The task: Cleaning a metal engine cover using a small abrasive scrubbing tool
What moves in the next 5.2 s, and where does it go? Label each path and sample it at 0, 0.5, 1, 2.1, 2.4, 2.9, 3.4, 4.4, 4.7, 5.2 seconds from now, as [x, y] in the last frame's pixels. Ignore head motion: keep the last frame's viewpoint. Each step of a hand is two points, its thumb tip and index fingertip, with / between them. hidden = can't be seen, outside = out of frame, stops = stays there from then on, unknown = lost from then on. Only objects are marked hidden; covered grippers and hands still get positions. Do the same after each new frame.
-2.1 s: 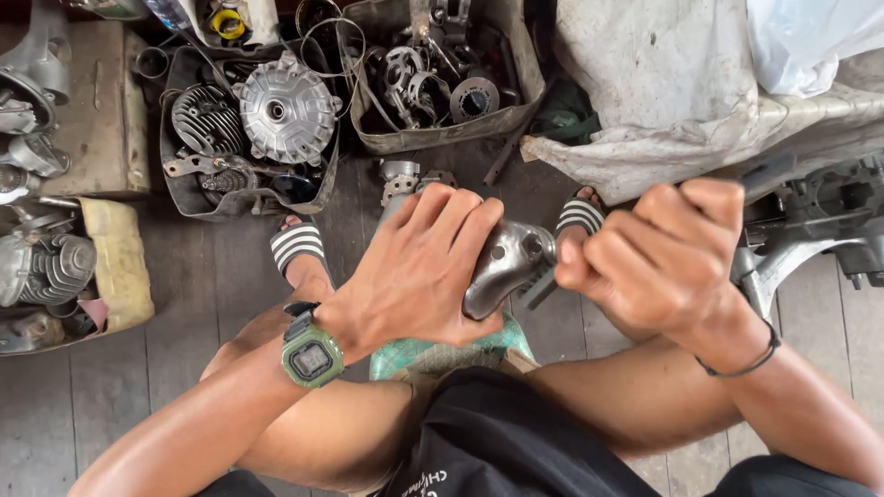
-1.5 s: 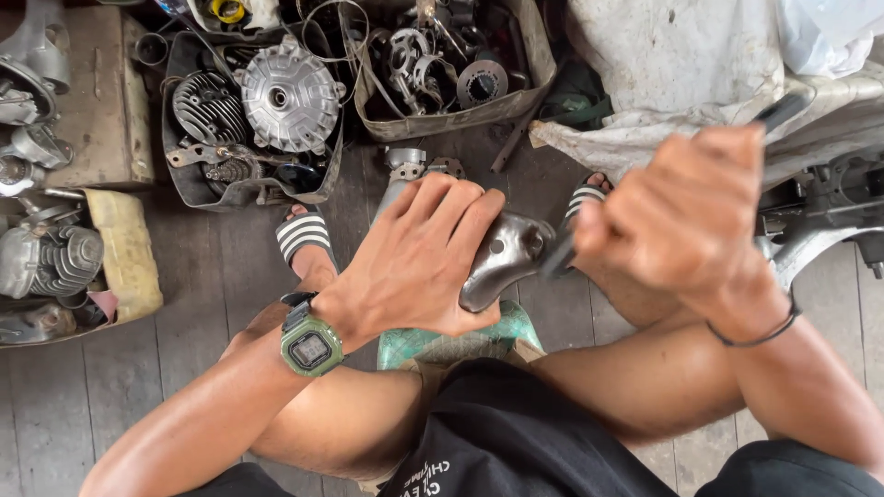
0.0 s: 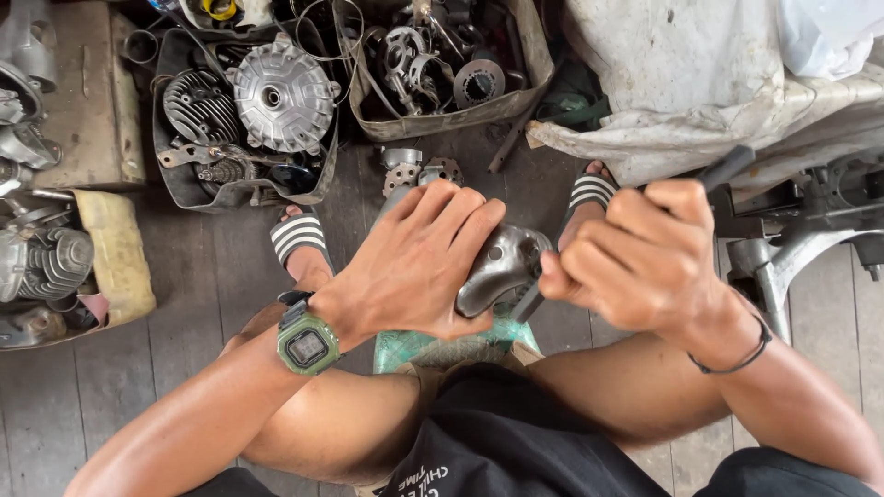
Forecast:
shiny metal engine cover: [495, 268] [484, 237] [468, 221] [477, 222] [478, 224] [482, 230] [479, 233] [485, 230] stops
small black wire brush: [628, 235] [633, 176] [546, 244] [534, 242] [532, 254] [536, 268] [534, 274] [517, 269] [521, 259] [520, 275]
left hand: [503, 314]/[495, 212] [489, 279]/[475, 181] [475, 262]/[453, 170] [492, 274]/[461, 179] [494, 274]/[459, 179] [498, 279]/[466, 192] [484, 278]/[462, 194] [497, 278]/[475, 204] [492, 282]/[471, 200] [497, 288]/[477, 207]
right hand: [546, 249]/[594, 274] [618, 186]/[632, 180] [532, 261]/[548, 248] [522, 253]/[544, 253] [520, 269]/[530, 260] [523, 286]/[523, 260] [520, 290]/[523, 272] [503, 278]/[505, 263] [509, 272]/[513, 256] [505, 284]/[506, 267]

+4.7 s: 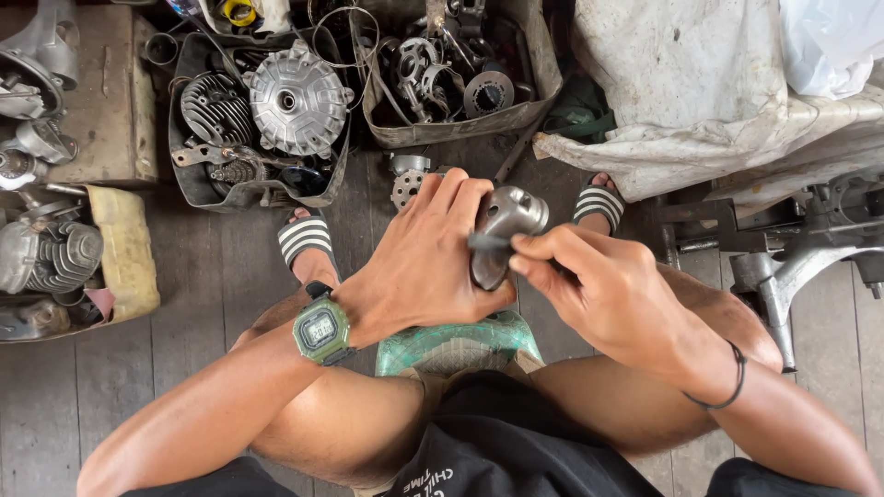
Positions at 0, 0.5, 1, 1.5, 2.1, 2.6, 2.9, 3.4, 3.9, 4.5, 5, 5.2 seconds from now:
small black wire brush: [536, 257] [534, 273] [533, 264] [557, 245] [551, 255] [558, 249] [555, 241] [564, 236] [566, 231] [556, 232] [555, 255] [560, 260]
left hand: [506, 281]/[488, 200] [511, 286]/[494, 206] [518, 280]/[491, 200] [512, 275]/[487, 200] [518, 284]/[506, 203] [519, 289]/[510, 211] [516, 281]/[510, 209] [519, 285]/[504, 202] [520, 280]/[506, 199] [515, 278]/[498, 200] [522, 278]/[498, 181] [514, 279]/[494, 172]
right hand: [524, 269]/[529, 255] [520, 281]/[521, 265] [519, 279]/[526, 262] [550, 258]/[556, 246] [546, 266]/[545, 250] [554, 259]/[560, 245] [545, 251]/[553, 241] [558, 243]/[566, 235] [560, 238]/[571, 231] [548, 245]/[556, 234] [540, 262]/[543, 248] [548, 264]/[549, 250]

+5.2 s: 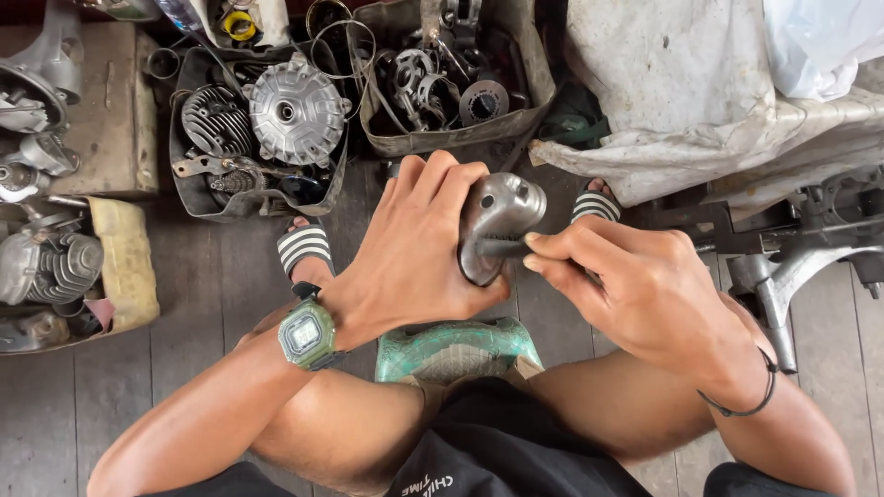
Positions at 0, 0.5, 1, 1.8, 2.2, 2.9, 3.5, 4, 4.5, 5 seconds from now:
shiny metal engine cover: [493, 222] [496, 226] [499, 220] [507, 214] [505, 231] [529, 201] [508, 145] [506, 157] [504, 174] [504, 177]
small black wire brush: [550, 258] [552, 273] [563, 265] [574, 213] [565, 220] [602, 171] [596, 226] [641, 210] stops
left hand: [506, 278]/[485, 174] [508, 283]/[486, 175] [517, 277]/[490, 162] [478, 209]/[498, 138] [498, 222]/[484, 234] [535, 247]/[525, 241] [521, 233]/[535, 172] [529, 248]/[541, 194] [509, 261]/[538, 210] [508, 258]/[536, 218]
right hand: [538, 262]/[539, 248] [536, 281]/[538, 263] [540, 271]/[542, 252] [524, 237]/[516, 233] [548, 222]/[528, 217] [561, 219]/[583, 154] [550, 237]/[570, 226] [551, 237]/[591, 215] [556, 236]/[600, 215] [555, 232]/[597, 210]

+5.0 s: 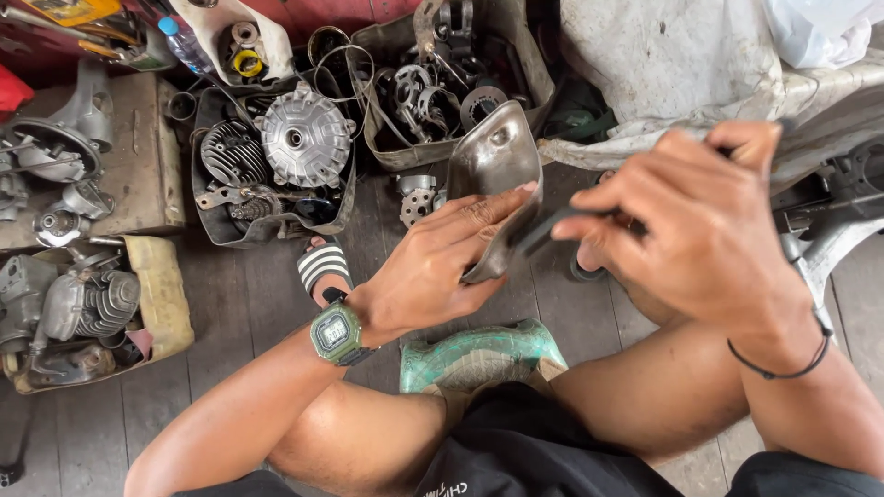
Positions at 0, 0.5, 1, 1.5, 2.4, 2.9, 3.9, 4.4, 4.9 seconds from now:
shiny metal engine cover: [495, 182] [496, 185] [504, 193] [509, 197] [502, 201] [506, 201] [501, 192] [503, 196] [495, 189]
small black wire brush: [635, 202] [633, 206] [628, 211] [627, 215] [622, 223] [626, 224] [639, 219] [637, 221] [611, 232]
left hand: [507, 262]/[529, 220] [508, 264]/[527, 218] [511, 274]/[525, 236] [512, 275]/[534, 237] [507, 275]/[531, 238] [512, 273]/[529, 248] [508, 274]/[523, 236] [506, 275]/[531, 232] [501, 267]/[519, 244]
right hand: [546, 233]/[586, 207] [545, 227]/[598, 219] [549, 238]/[597, 216] [552, 256]/[612, 226] [542, 263]/[600, 229] [544, 261]/[602, 230] [550, 248]/[618, 224] [552, 248]/[620, 221] [540, 257]/[590, 233]

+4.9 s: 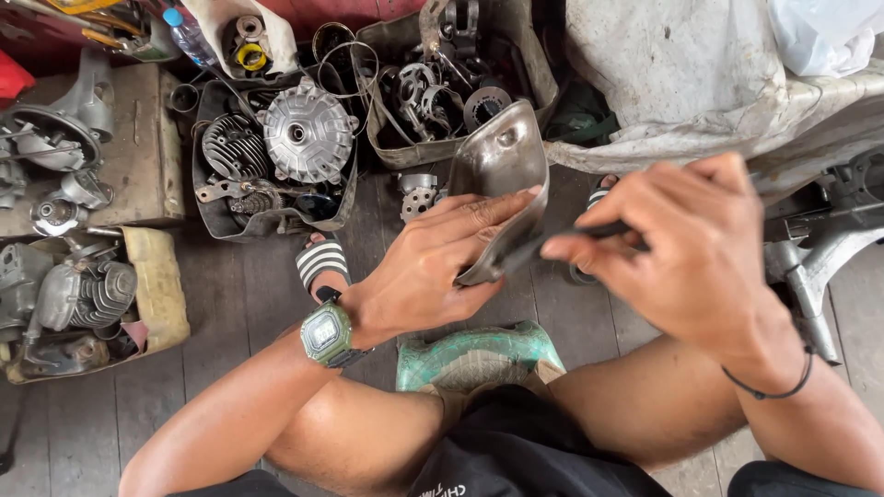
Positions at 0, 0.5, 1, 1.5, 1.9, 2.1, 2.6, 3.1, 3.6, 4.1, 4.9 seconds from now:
shiny metal engine cover: [499, 185] [487, 172] [489, 170] [489, 186] [482, 188] [484, 188] [483, 186] [492, 172] [526, 182] [542, 199] [501, 200]
small black wire brush: [615, 229] [557, 259] [557, 252] [548, 249] [568, 215] [561, 227] [562, 217] [606, 169] [642, 144] [658, 136] [642, 148]
left hand: [503, 264]/[522, 240] [493, 255]/[508, 212] [498, 250]/[509, 218] [479, 258]/[478, 250] [488, 246]/[466, 262] [491, 238]/[462, 260] [493, 235]/[464, 256] [470, 212]/[466, 197] [451, 217]/[486, 197] [494, 204]/[546, 190] [454, 180]/[518, 199]
right hand: [543, 253]/[594, 231] [541, 272]/[541, 250] [539, 263]/[541, 246] [528, 257]/[534, 238] [541, 236]/[553, 219] [538, 236]/[548, 218] [541, 228]/[553, 211] [577, 167]/[576, 153] [590, 160]/[600, 144] [587, 161]/[635, 153] [551, 179]/[617, 146]

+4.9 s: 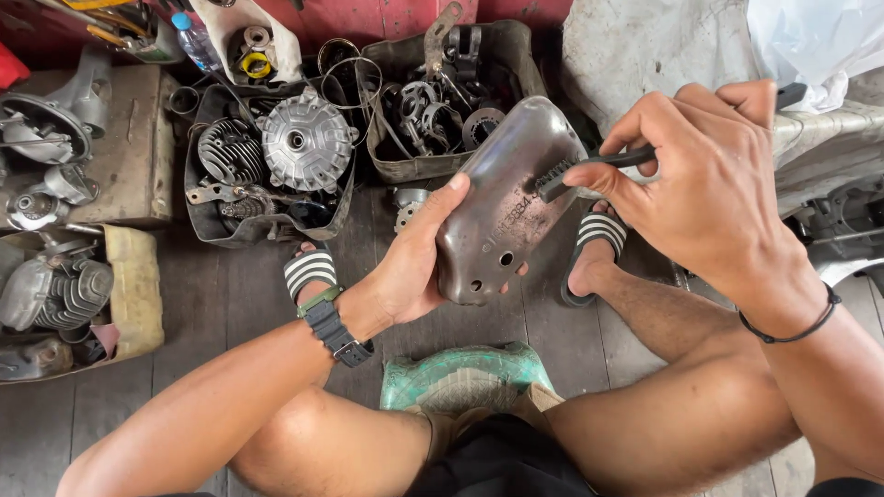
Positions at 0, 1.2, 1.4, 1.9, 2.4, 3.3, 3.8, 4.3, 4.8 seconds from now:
shiny metal engine cover: [507, 200] [512, 201] [515, 198] [499, 183] [504, 191] [513, 190] [515, 187] [516, 188] [524, 213]
small black wire brush: [649, 152] [628, 180] [656, 153] [550, 240] [579, 219] [572, 227] [579, 230] [603, 212] [630, 189]
left hand: [463, 176]/[523, 202] [475, 191]/[530, 202] [476, 188]/[529, 205] [437, 173]/[517, 183] [451, 184]/[518, 202] [513, 264]/[501, 267] [511, 259]/[524, 249] [509, 260]/[519, 249] [512, 278]/[502, 288]
right hand: [559, 180]/[623, 151] [523, 242]/[575, 202] [561, 184]/[629, 160] [516, 254]/[524, 236] [553, 226]/[570, 207] [549, 245]/[570, 238] [552, 248]/[572, 241] [571, 206]/[592, 208] [556, 221]/[553, 230]

